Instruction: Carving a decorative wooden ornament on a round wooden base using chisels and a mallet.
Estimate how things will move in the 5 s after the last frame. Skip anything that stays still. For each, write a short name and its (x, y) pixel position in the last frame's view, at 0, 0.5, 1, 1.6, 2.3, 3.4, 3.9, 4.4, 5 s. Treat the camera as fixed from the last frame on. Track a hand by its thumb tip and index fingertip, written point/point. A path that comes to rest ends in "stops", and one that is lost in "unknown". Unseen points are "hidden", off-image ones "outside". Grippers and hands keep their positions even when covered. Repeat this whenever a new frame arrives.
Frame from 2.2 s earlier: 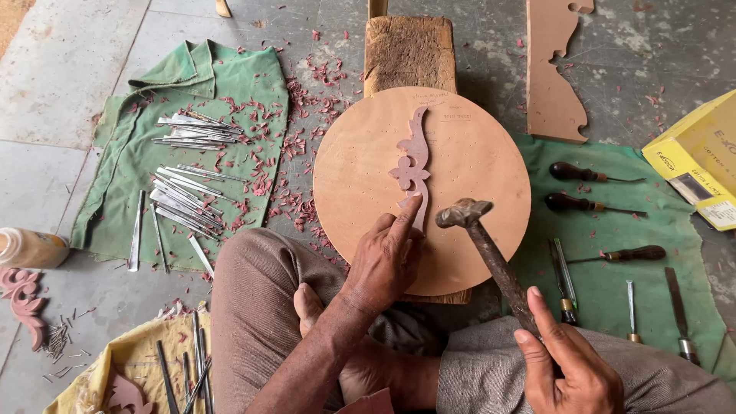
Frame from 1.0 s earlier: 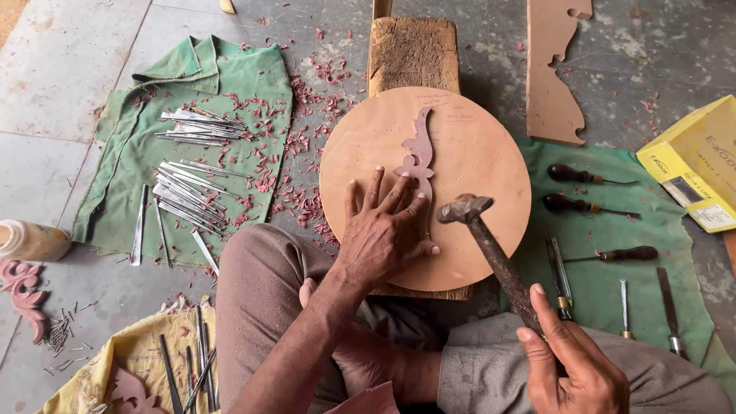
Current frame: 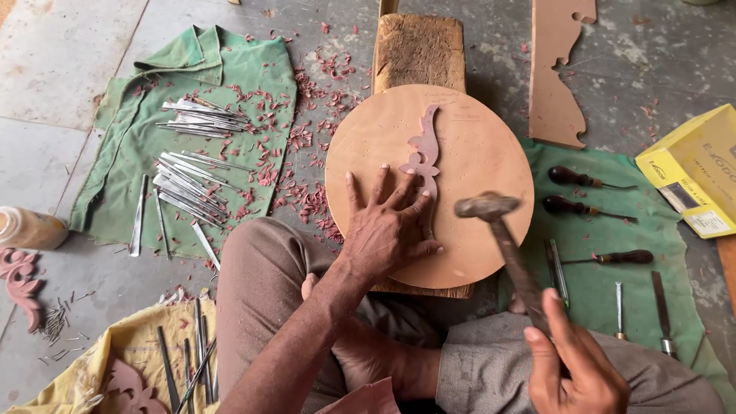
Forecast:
hammer with dark wooden handle: (514, 262) (476, 268) (480, 264) (484, 260) (475, 265) hidden hidden (667, 323) (472, 231)
round wooden base board: (430, 186) (430, 186) (430, 186) (430, 186) (430, 186) (438, 204) (435, 210) stops
pinkish floral wooden ornament: (424, 169) (424, 169) (424, 169) (424, 169) (424, 169) (431, 185) (428, 190) stops
left hand: (440, 252)/(428, 193) (442, 248)/(427, 194) (441, 249)/(429, 191) (442, 249)/(428, 191) (441, 251)/(429, 194) (434, 218)/(348, 152) (436, 213)/(345, 153) (429, 214)/(332, 152) (426, 223)/(323, 164)
right hand: (533, 329)/(552, 292) (499, 325)/(506, 290) (498, 325)/(511, 288) (505, 320)/(516, 282) (504, 326)/(513, 289) unknown

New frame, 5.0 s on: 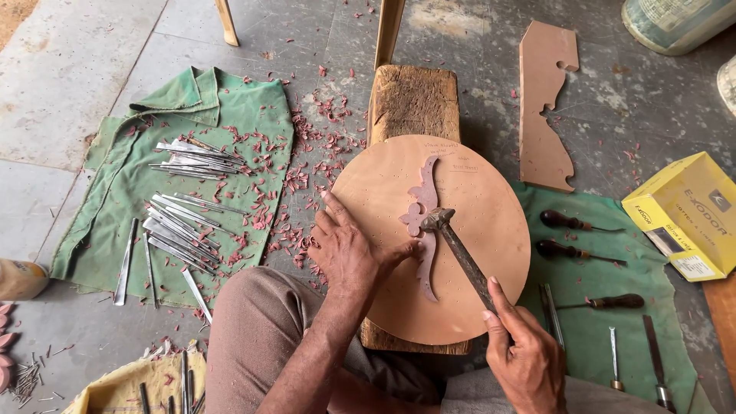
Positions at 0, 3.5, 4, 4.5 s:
white pen with green ends: (553, 315) (553, 315) (566, 319) (581, 314)
right hand: (487, 314)/(493, 278) (565, 332)/(596, 351) (567, 331)/(573, 330) (581, 316)/(584, 315)

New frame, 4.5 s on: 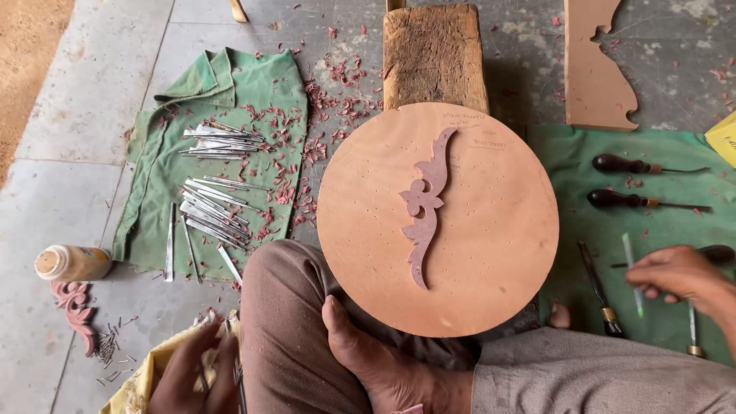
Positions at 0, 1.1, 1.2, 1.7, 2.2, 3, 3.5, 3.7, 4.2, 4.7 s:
round wooden base board: (438, 220) (413, 220) (412, 222) (412, 221) (424, 222) stops
white pen with green ends: (633, 275) (453, 208) (448, 207) (471, 198) (469, 167) (468, 174) (467, 172) stops
left hand: (259, 399)/(230, 363) (359, 185)/(328, 136) (359, 187)/(335, 139) (370, 187)/(333, 136) (389, 207)/(340, 129) stops
right hand: (634, 277)/(638, 275) (438, 200)/(428, 195) (439, 202)/(424, 200) (449, 193)/(435, 187) (436, 179)/(431, 175) stops

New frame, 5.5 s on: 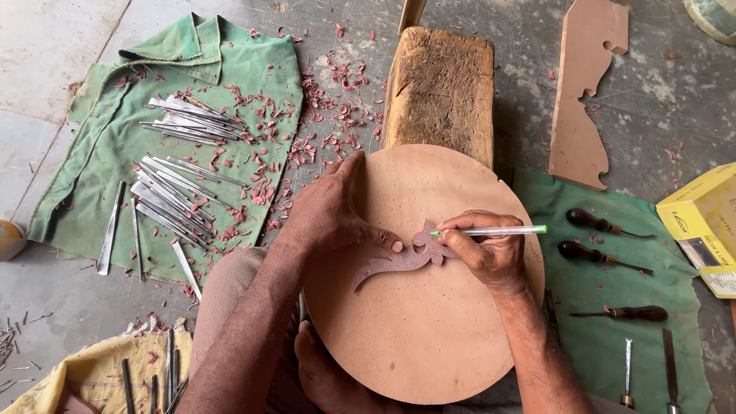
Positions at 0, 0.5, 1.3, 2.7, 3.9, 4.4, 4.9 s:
white pen with green ends: (489, 231) (486, 231) (491, 233) (493, 247) (496, 251) stops
right hand: (451, 231)/(443, 229) (449, 230)/(441, 229) (455, 235)/(447, 235) (454, 238)/(448, 236) (458, 242)/(450, 241) (457, 249)/(448, 249) (455, 246)/(448, 250)

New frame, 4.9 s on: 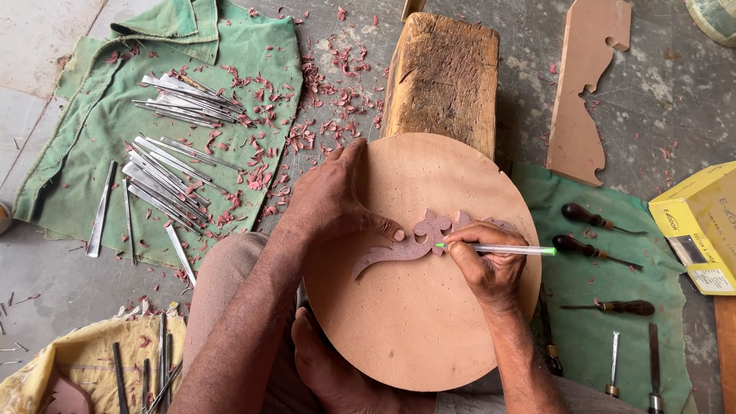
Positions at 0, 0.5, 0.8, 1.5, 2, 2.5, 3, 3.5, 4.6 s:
white pen with green ends: (496, 248) (512, 228) (503, 226) (498, 226) (497, 226) (495, 227) (496, 227) (514, 221) (501, 225)
left hand: (394, 247)/(356, 139) (394, 248)/(356, 138) (397, 248)/(359, 138) (396, 249)/(359, 139) (395, 247)/(358, 140) (396, 249)/(359, 140) (395, 247)/(359, 139) (400, 238)/(378, 131) (402, 239)/(388, 131)
right hand: (457, 239)/(450, 242) (476, 223)/(467, 217) (470, 220)/(457, 216) (467, 222)/(454, 217) (467, 222)/(454, 218) (464, 225)/(453, 224) (465, 223)/(452, 221) (478, 230)/(465, 225) (471, 236)/(459, 232)

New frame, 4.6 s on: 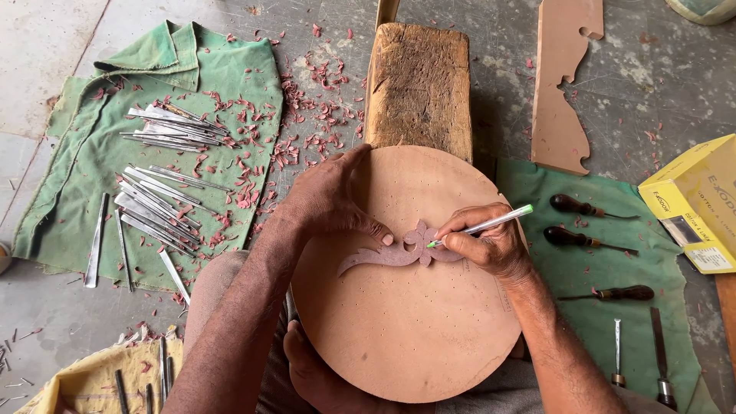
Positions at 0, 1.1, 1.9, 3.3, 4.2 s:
white pen with green ends: (481, 227) (482, 226) (571, 266) (572, 313) (561, 357)
left hand: (384, 250)/(363, 145) (384, 250)/(361, 144) (324, 197)/(297, 144) (273, 263)/(264, 247) (321, 216)/(322, 234)
right hand: (452, 240)/(441, 237) (457, 243)/(444, 242) (522, 263)/(514, 250) (557, 328)/(564, 333) (563, 332)/(572, 327)

